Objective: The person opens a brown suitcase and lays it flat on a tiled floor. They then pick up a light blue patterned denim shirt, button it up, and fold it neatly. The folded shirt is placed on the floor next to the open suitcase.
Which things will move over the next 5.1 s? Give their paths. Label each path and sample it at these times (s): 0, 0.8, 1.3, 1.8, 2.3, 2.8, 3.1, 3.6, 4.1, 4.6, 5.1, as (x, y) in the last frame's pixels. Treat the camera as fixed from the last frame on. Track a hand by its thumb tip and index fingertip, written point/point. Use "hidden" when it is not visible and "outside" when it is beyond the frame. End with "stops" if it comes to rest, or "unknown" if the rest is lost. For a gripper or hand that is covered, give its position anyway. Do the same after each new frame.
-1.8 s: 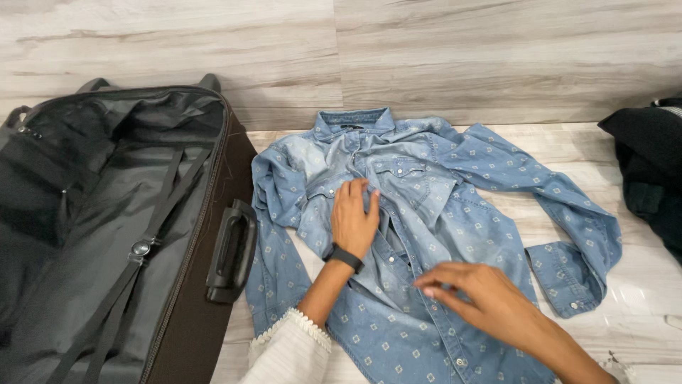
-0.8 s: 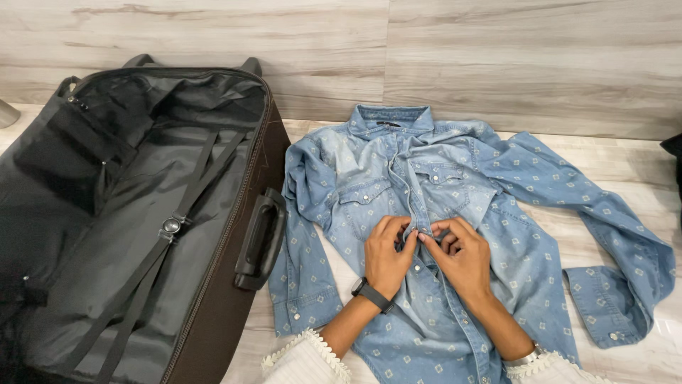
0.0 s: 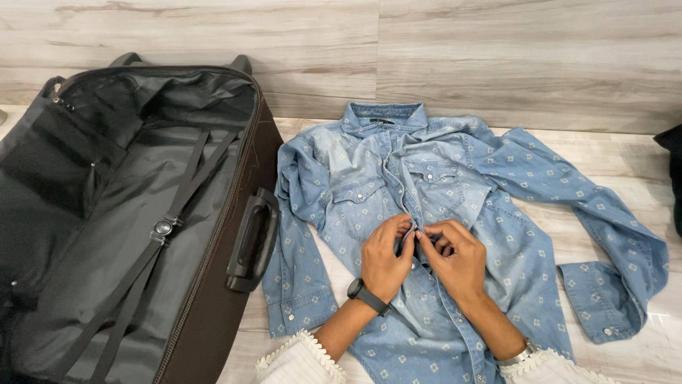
light blue patterned denim shirt: (422, 243) (422, 242) (422, 243) (422, 243) (421, 244) (422, 247) (421, 252) (424, 258) (444, 261) (437, 260) (443, 261)
left hand: (411, 233)/(406, 216) (404, 224)/(406, 217) (411, 229)/(411, 223) (410, 232)/(410, 218) (413, 234)/(412, 227) (413, 237)/(412, 232) (413, 239)/(410, 235) (415, 241)/(413, 234) (331, 231)/(317, 216) (310, 204)/(317, 207) (339, 172)/(354, 173)
right hand: (421, 235)/(426, 230) (423, 232)/(425, 227) (422, 234)/(423, 230) (423, 236)/(422, 228) (425, 240)/(423, 232) (427, 243)/(425, 237) (427, 246)/(425, 240) (426, 248)/(424, 243) (540, 241)/(536, 225) (505, 198)/(523, 208) (490, 189)/(501, 200)

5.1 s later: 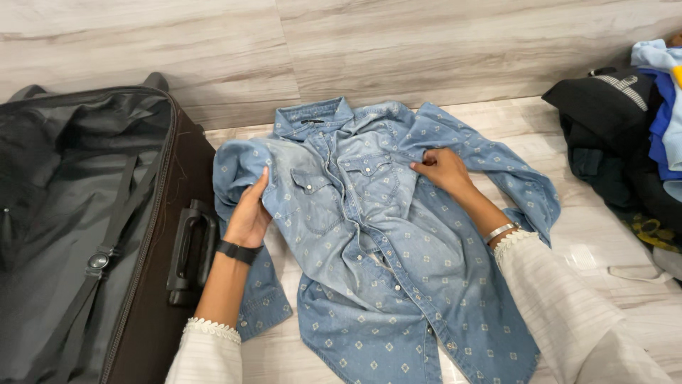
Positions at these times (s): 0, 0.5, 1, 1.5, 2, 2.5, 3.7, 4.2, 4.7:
light blue patterned denim shirt: (382, 237) (375, 131) (384, 131) (401, 168) (379, 176) stops
left hand: (263, 172)/(281, 170) (157, 74)/(181, 72) (241, 85)/(236, 74) (46, 83)/(74, 66) (280, 152)/(254, 130) (377, 177)/(359, 161) (372, 175)/(374, 166) (376, 178)/(377, 167) (379, 181)/(378, 168)
right hand: (412, 163)/(425, 171) (589, 6)/(588, 7) (553, 54)/(543, 37) (630, 104)/(628, 56) (461, 141)/(475, 111) (380, 173)/(393, 161) (382, 176)/(385, 171) stops

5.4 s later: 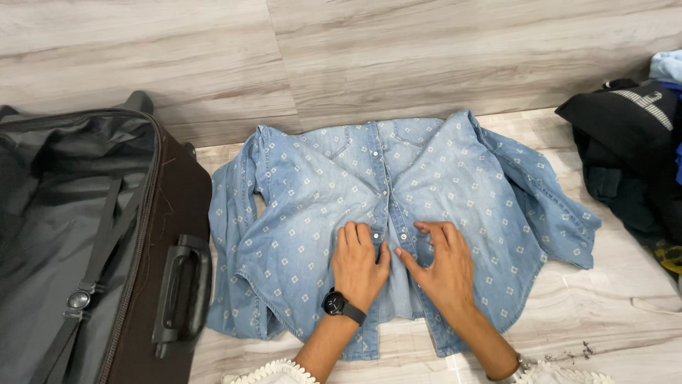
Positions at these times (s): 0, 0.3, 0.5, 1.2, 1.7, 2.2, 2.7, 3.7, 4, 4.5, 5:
left hand: (384, 244)/(369, 236) (377, 241)/(372, 241) (390, 243)/(386, 239) (391, 241)/(390, 236) (386, 237)/(385, 235) (392, 240)/(391, 237) (396, 243)/(394, 239) (396, 247)/(396, 240) (398, 286)/(391, 250) (389, 291)/(388, 281) (392, 289)/(388, 281)
right hand: (400, 250)/(419, 224) (406, 249)/(419, 235) (407, 247)/(415, 242) (409, 241)/(411, 236) (405, 243)/(411, 238) (403, 245)/(405, 240) (403, 247)/(405, 242) (404, 252)/(404, 243) (413, 260)/(415, 251) (416, 291)/(424, 288) (401, 290)/(408, 285)

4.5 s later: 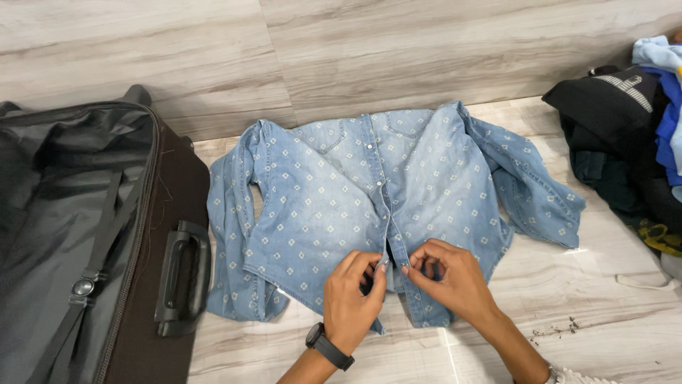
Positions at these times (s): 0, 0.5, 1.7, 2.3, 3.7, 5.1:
light blue patterned denim shirt: (384, 201) (381, 202) (381, 205) (381, 205) (373, 209) (312, 259)
left hand: (381, 271)/(379, 262) (385, 270)/(381, 263) (387, 276)/(391, 263) (391, 278)/(396, 268) (398, 287)/(400, 274) (303, 175)/(262, 134)
right hand: (407, 272)/(415, 269) (393, 272)/(400, 268) (396, 272)/(400, 269) (398, 272)/(401, 270) (394, 243)/(419, 207) (389, 316)/(370, 309)

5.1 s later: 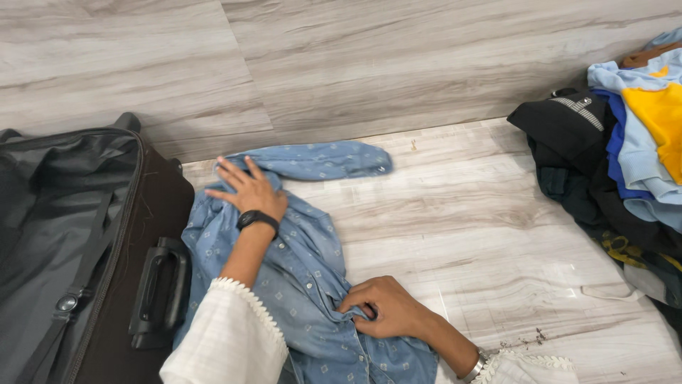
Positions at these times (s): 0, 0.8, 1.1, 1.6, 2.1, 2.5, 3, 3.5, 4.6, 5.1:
light blue patterned denim shirt: (293, 272) (293, 244) (371, 79) (419, 254) (420, 258) (428, 256) (426, 255) (427, 256) (392, 264) (390, 270)
left hand: (283, 192)/(244, 155) (292, 170)/(315, 137) (264, 113)/(240, 96) (317, 374)/(313, 370) (378, 243)/(372, 214) (370, 257)/(394, 230) (373, 249)/(370, 238) (351, 240)/(346, 228) (226, 269)/(227, 263) (263, 233)/(246, 207)
right hand: (358, 322)/(341, 316) (329, 279)/(330, 259) (461, 126)/(473, 120) (494, 251)/(487, 244) (420, 190)/(429, 178) (428, 196)/(434, 180) (439, 192)/(443, 192) (371, 227)/(358, 225) (404, 226)/(407, 199) (384, 259)/(384, 226)

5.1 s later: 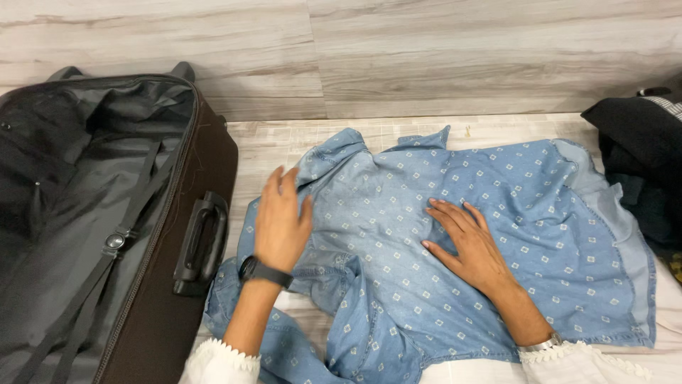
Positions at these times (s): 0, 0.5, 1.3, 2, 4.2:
light blue patterned denim shirt: (426, 256) (433, 253) (429, 256) (414, 223) (411, 228)
left hand: (308, 198)/(294, 169) (392, 156)/(380, 144) (344, 205)/(326, 201) (259, 106)/(258, 109) (235, 114)/(221, 71)
right hand: (427, 244)/(431, 209) (492, 211)/(501, 199) (503, 159)/(514, 150) (576, 157)/(577, 137) outside

